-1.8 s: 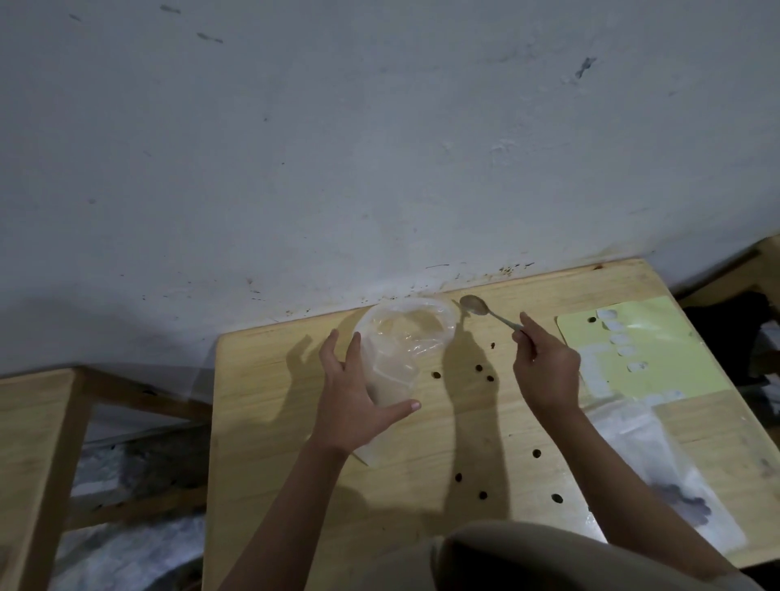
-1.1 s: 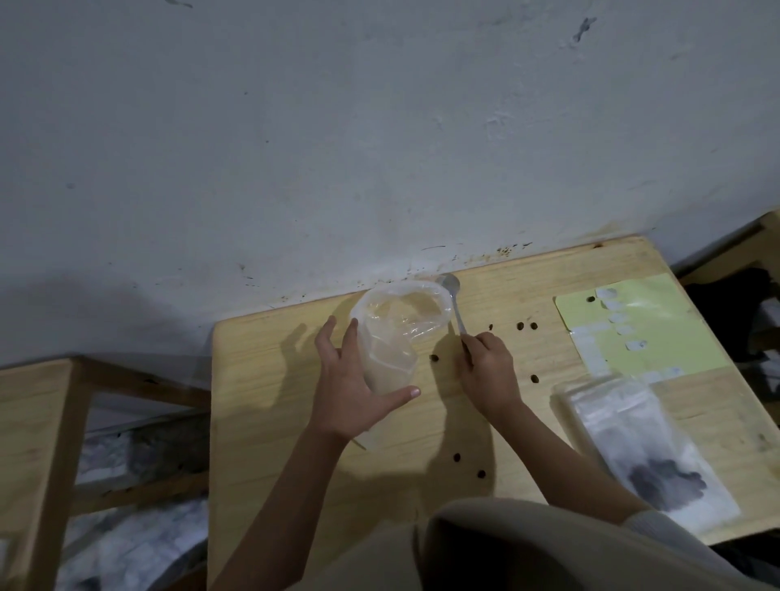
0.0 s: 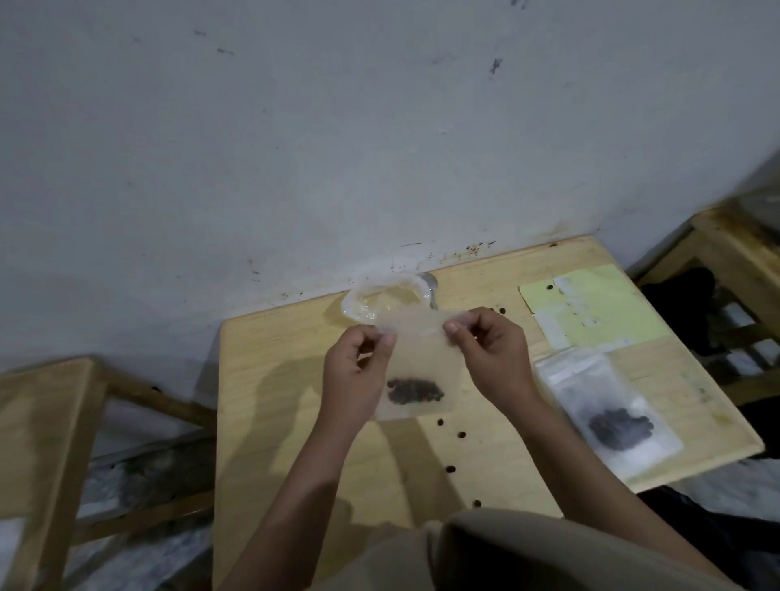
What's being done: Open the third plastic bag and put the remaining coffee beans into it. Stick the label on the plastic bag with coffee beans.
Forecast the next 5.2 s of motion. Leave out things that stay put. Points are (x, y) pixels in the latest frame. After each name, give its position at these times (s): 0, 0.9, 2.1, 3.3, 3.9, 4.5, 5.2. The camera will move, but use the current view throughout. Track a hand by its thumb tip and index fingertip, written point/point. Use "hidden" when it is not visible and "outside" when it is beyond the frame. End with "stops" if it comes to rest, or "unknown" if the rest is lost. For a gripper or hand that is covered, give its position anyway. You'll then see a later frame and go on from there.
zip bag of coffee beans: (416, 366) (474, 419) (506, 322) (484, 321) (334, 357) (284, 357) (278, 351)
small white label: hidden hidden (575, 282) (475, 300) (331, 333) (271, 331) (268, 324)
left hand: (390, 334)/(387, 342) (474, 385)/(472, 393) (502, 300)/(497, 271) (482, 304)/(479, 272) (309, 339)/(298, 317) (269, 373)/(251, 346) (290, 361)/(273, 341)
right hand: (446, 323)/(451, 331) (497, 384)/(497, 388) (585, 274)/(584, 276) (489, 288)/(507, 294) (354, 323)/(364, 327) (287, 358)/(290, 339) (321, 349)/(324, 331)

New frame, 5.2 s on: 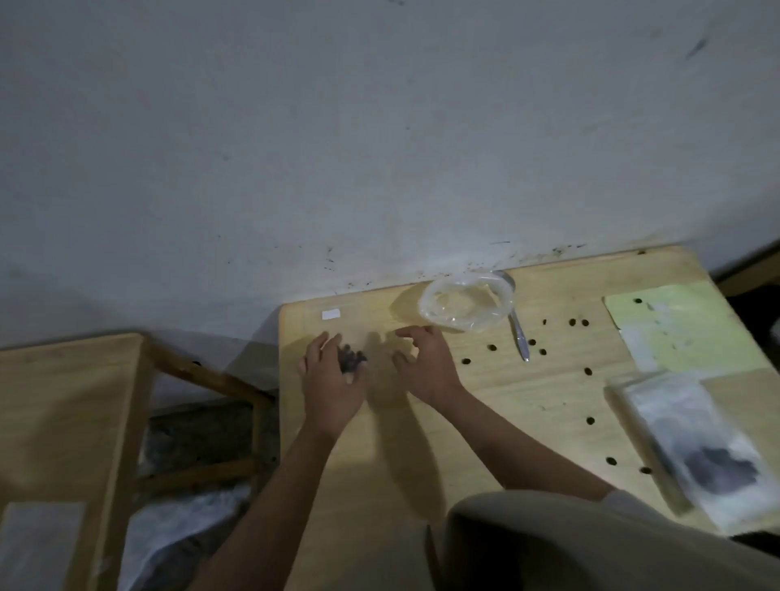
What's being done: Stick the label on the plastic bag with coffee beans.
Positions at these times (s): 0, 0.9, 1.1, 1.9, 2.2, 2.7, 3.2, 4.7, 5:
zip bag of coffee beans: (703, 448) (688, 442) (702, 431) (640, 347) (642, 352) (625, 383) (465, 419) (338, 346) (338, 346)
small white label: hidden hidden hidden (670, 298) (690, 286) (621, 343) (464, 373) (333, 314) (333, 314)
left hand: (362, 361)/(341, 337) (668, 420)/(662, 407) (680, 400)/(684, 387) (627, 327)/(632, 310) (641, 333)/(633, 310) (629, 361)/(626, 334) (457, 385)/(456, 374) (474, 395)/(468, 378) (628, 429)/(621, 418)
right hand: (396, 352)/(398, 331) (707, 408)/(714, 398) (720, 388)/(729, 383) (681, 311)/(691, 315) (702, 289)/(718, 297) (636, 345)/(658, 353) (488, 373)/(511, 375) (500, 364)/(506, 349) (682, 399)/(689, 385)

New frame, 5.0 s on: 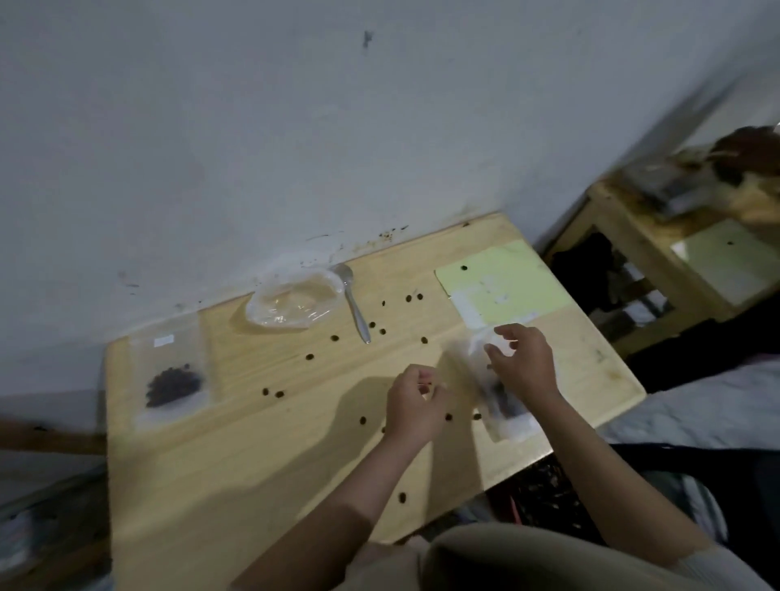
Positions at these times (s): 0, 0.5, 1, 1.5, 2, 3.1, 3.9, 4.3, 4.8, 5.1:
zip bag of coffee beans: (502, 388) (510, 383) (510, 383) (484, 369) (445, 314) (321, 384) (155, 382) (171, 368) stops
small white label: hidden hidden hidden hidden hidden (317, 347) (144, 353) (163, 342) stops
left hand: (442, 383)/(436, 375) (494, 376)/(481, 366) (477, 374)/(483, 364) (458, 361)/(466, 336) (433, 303)/(431, 286) (309, 352)/(292, 338) (152, 404)/(131, 387) (166, 387)/(150, 371) (237, 379)/(222, 359) (415, 390)/(403, 375)
right hand: (489, 346)/(496, 332) (516, 360)/(524, 347) (520, 360)/(526, 346) (511, 331)/(516, 324) (494, 278)/(494, 283) (321, 344)/(338, 339) (182, 391)/(183, 363) (189, 374)/(204, 352) (276, 377)/(283, 359) (455, 367)/(463, 353)

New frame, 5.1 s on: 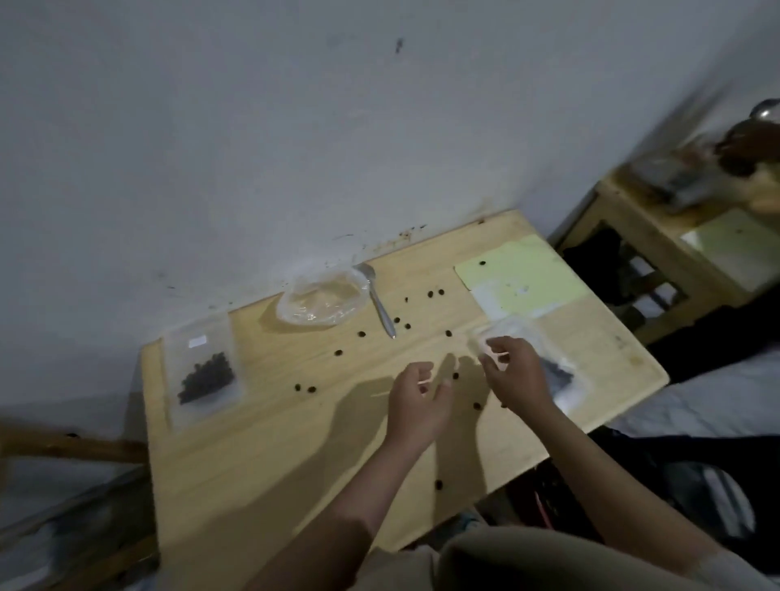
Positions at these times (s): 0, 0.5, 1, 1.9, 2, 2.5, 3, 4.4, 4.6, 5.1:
zip bag of coffee beans: (542, 366) (519, 371) (500, 355) (484, 331) (485, 330) (444, 354) (277, 391) (196, 369) stops
zip bag of coffee beans: hidden hidden (529, 376) (529, 376) (529, 376) (529, 376) (529, 376) (529, 376) (529, 376) (513, 353)
small white label: hidden hidden (528, 290) (484, 292) (478, 296) (442, 322) (248, 357) (192, 340) stops
left hand: (447, 378)/(433, 365) (516, 368)/(509, 359) (475, 331)/(475, 310) (481, 315)/(477, 273) (481, 315)/(480, 272) (438, 324)/(426, 305) (246, 382)/(222, 351) (338, 372)/(328, 354) (456, 363)/(456, 352) (504, 354)/(498, 337)
right hand: (482, 357)/(488, 343) (543, 351)/(541, 338) (535, 287)/(534, 285) (489, 288)/(504, 292) (483, 291)/(497, 296) (457, 315)/(473, 318) (302, 422)/(299, 397) (377, 351)/(378, 333) (503, 342)/(508, 327) (538, 352)/(536, 334)

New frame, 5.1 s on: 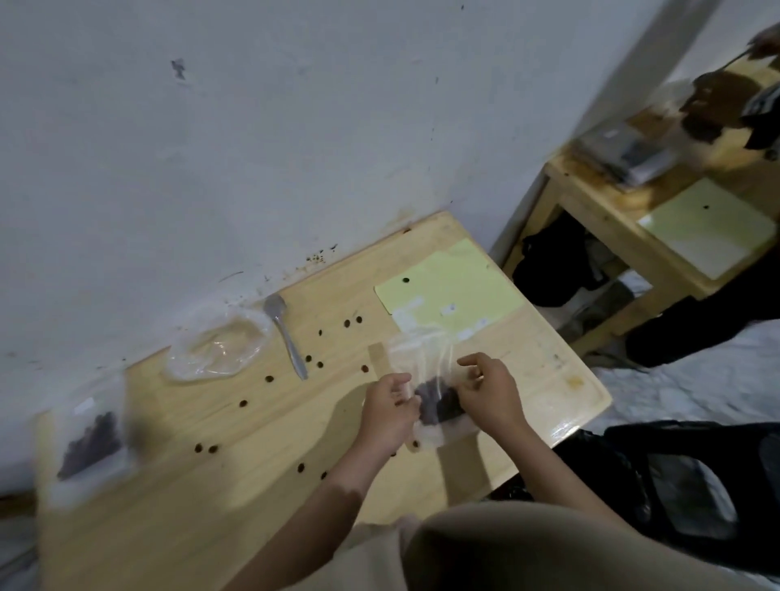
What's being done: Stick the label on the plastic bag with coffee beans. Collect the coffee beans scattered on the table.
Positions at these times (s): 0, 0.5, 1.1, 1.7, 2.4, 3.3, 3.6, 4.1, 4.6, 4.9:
zip bag of coffee beans: (433, 388) (380, 345) (374, 357) (335, 402) (99, 465) (96, 429) (78, 439) stops
small white label: (448, 310) (416, 315) (366, 323) (322, 363) (78, 432) (89, 402) (70, 409) (78, 409) stops
left hand: (416, 394)/(412, 373) (359, 361)/(352, 326) (365, 355)/(355, 316) (319, 407)/(304, 365) (77, 505)/(59, 483) (76, 459)/(62, 441) (112, 478)/(87, 454) (226, 539)/(192, 499) (218, 543)/(187, 496) (216, 544)/(186, 496)
right hand: (459, 385)/(459, 363) (454, 309)/(459, 313) (371, 322)/(385, 324) (347, 357)/(362, 359) (106, 480)/(116, 458) (114, 445)/(125, 415) (152, 440)/(156, 418) (280, 520)/(283, 497) (321, 549)/(346, 523) (338, 553)/(350, 547)

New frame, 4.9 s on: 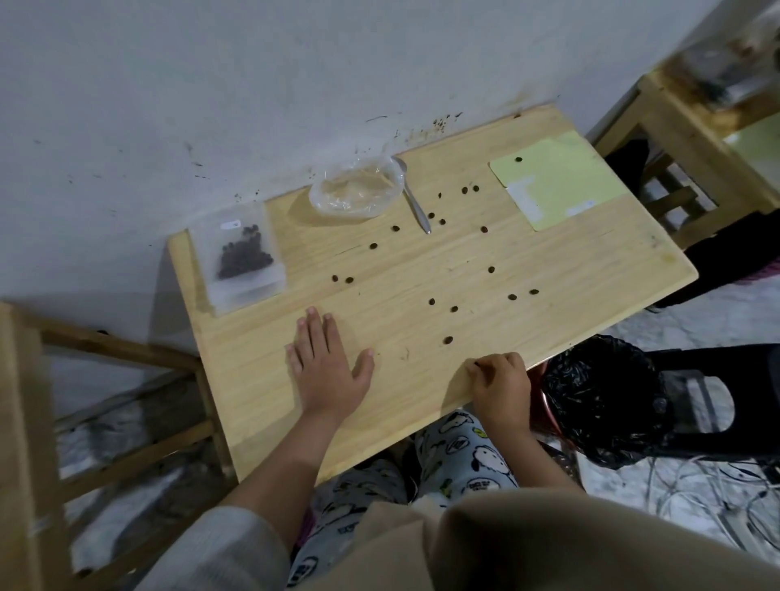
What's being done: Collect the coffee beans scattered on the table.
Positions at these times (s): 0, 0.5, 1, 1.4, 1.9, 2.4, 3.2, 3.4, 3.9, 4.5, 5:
coffee bean: (431, 301) (431, 301) (431, 301) (431, 301) (431, 301) (432, 301) (383, 369) (383, 369) hidden hidden hidden
right hand: (472, 365)/(479, 365) (448, 345)/(446, 337) (466, 332)/(452, 331) (456, 309)/(456, 304) (459, 309)/(449, 318) (435, 302)/(433, 299) (383, 374)/(382, 356) (380, 372)/(379, 361) (406, 333)/(406, 344) (348, 295)/(350, 281) (351, 271)/(356, 274)

